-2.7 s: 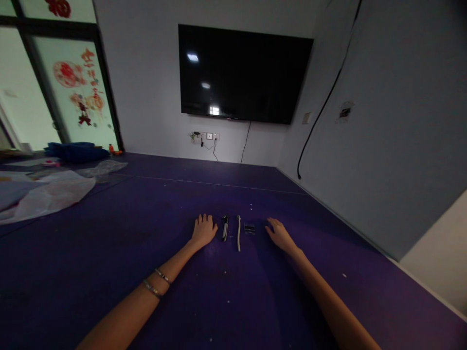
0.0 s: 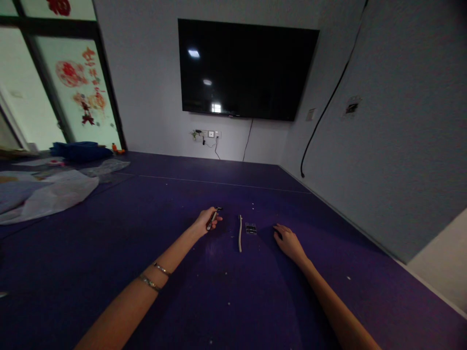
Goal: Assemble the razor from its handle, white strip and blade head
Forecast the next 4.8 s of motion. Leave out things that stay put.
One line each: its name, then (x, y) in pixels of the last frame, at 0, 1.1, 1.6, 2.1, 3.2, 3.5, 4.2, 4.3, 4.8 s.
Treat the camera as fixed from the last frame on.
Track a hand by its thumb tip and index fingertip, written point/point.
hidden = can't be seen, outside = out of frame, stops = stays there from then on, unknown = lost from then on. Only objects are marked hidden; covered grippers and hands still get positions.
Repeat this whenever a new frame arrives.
black and silver razor handle: (213, 219) (209, 232) (208, 231) (223, 213) (237, 209) (238, 212) stops
white toothbrush: (240, 233) (240, 233) (240, 233) (240, 233) (240, 233) (240, 233) (267, 196) (267, 195) (255, 207)
left hand: (216, 210)/(218, 215) (216, 218)/(212, 228) (214, 216)/(212, 225) (227, 206)/(229, 208) (243, 209)/(236, 206) (245, 211)/(237, 208) (245, 213)/(239, 211) (245, 214)/(238, 211) (246, 217)/(239, 215)
right hand: (276, 233)/(273, 227) (276, 233)/(273, 227) (276, 233)/(273, 227) (275, 233)/(273, 227) (248, 231)/(250, 238) (236, 234)/(242, 237) (278, 204)/(272, 203) (280, 204)/(273, 200) (273, 209)/(267, 206)

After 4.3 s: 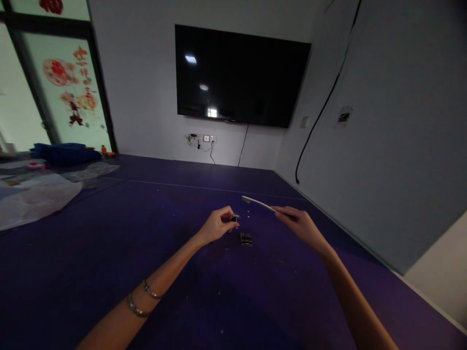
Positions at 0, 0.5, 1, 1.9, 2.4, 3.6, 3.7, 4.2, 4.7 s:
black and silver razor handle: (233, 221) (233, 224) (234, 224) (236, 226) (237, 228) stops
white toothbrush: (263, 205) (251, 218) (253, 216) (254, 219) (257, 218) (260, 220) (262, 226) (264, 223) (261, 220)
left hand: (240, 225)/(233, 222) (241, 228)/(233, 226) (241, 229)/(233, 227) (243, 232)/(234, 230) (243, 234)/(234, 231) stops
right hand: (277, 215)/(269, 210) (270, 221)/(263, 217) (270, 220)/(263, 216) (272, 223)/(265, 219) (274, 224)/(268, 220) (277, 226)/(270, 222) stops

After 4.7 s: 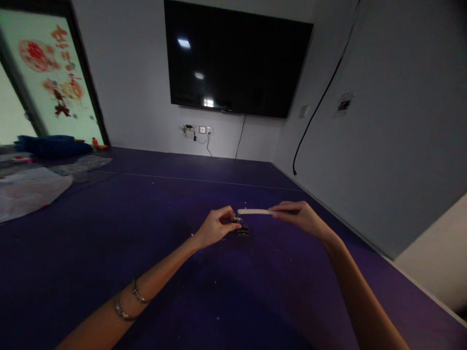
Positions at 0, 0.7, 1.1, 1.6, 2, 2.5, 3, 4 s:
white toothbrush: (258, 211) (257, 213) (254, 216) (254, 214) (250, 219) (256, 211) (253, 216) (255, 216)

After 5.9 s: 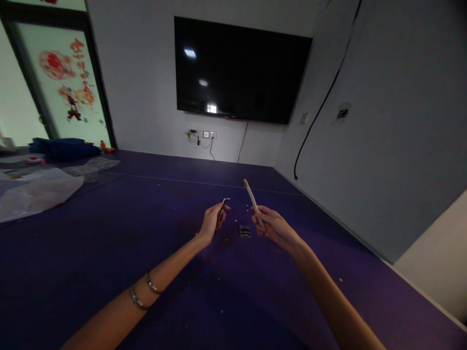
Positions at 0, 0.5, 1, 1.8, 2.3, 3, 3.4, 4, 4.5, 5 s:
black and silver razor handle: (221, 211) (225, 209) (227, 209) (226, 209) (227, 209) (229, 210) (229, 211) (232, 213) (233, 217) (229, 215)
white toothbrush: (254, 202) (247, 219) (247, 222) (247, 225) (249, 225) (248, 226) (248, 229) (246, 230) (247, 230) (253, 230)
left hand: (224, 204)/(229, 210) (228, 209)/(230, 211) (229, 210)/(231, 213) (228, 209)/(231, 212) (229, 210)/(232, 213) (231, 212)/(233, 214) (232, 212)/(233, 214) (236, 216)/(236, 217) (238, 220)/(236, 220) (236, 216)/(230, 216)
right hand: (256, 212)/(252, 210) (251, 230)/(247, 219) (250, 233)/(247, 221) (250, 235)/(246, 222) (252, 236)/(248, 223) (250, 237)/(247, 223) (250, 240)/(247, 226) (247, 242)/(245, 228) (246, 243)/(244, 229) (252, 245)/(251, 230)

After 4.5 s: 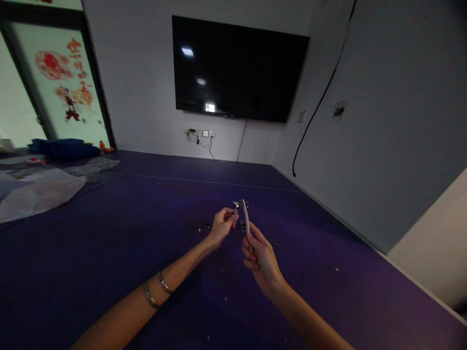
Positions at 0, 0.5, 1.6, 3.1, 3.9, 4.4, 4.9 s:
white toothbrush: (247, 224) (253, 224) (254, 202) (252, 211) stops
right hand: (246, 235)/(245, 223) (253, 237)/(251, 224) (260, 203)/(266, 220) (259, 210)/(263, 226) (262, 212)/(265, 227) stops

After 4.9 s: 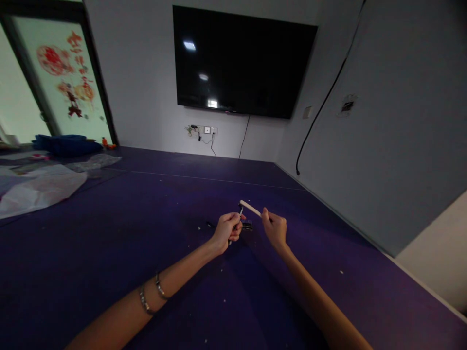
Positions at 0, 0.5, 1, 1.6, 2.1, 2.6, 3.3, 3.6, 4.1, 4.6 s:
white toothbrush: (254, 210) (256, 212) (259, 214) (269, 196) (253, 200) (240, 226) (241, 223) (242, 220) (243, 226) (240, 228)
left hand: (241, 213)/(243, 218) (242, 214)/(244, 219) (240, 212)/(242, 216) (238, 213)/(238, 211) stops
right hand: (265, 212)/(266, 227) (266, 213)/(268, 228) (268, 213)/(270, 228) (273, 198)/(270, 215) (254, 206)/(252, 208) (242, 233)/(237, 237) (243, 233)/(238, 237) (242, 231)/(238, 236) (242, 236)/(238, 240) (241, 235)/(236, 239)

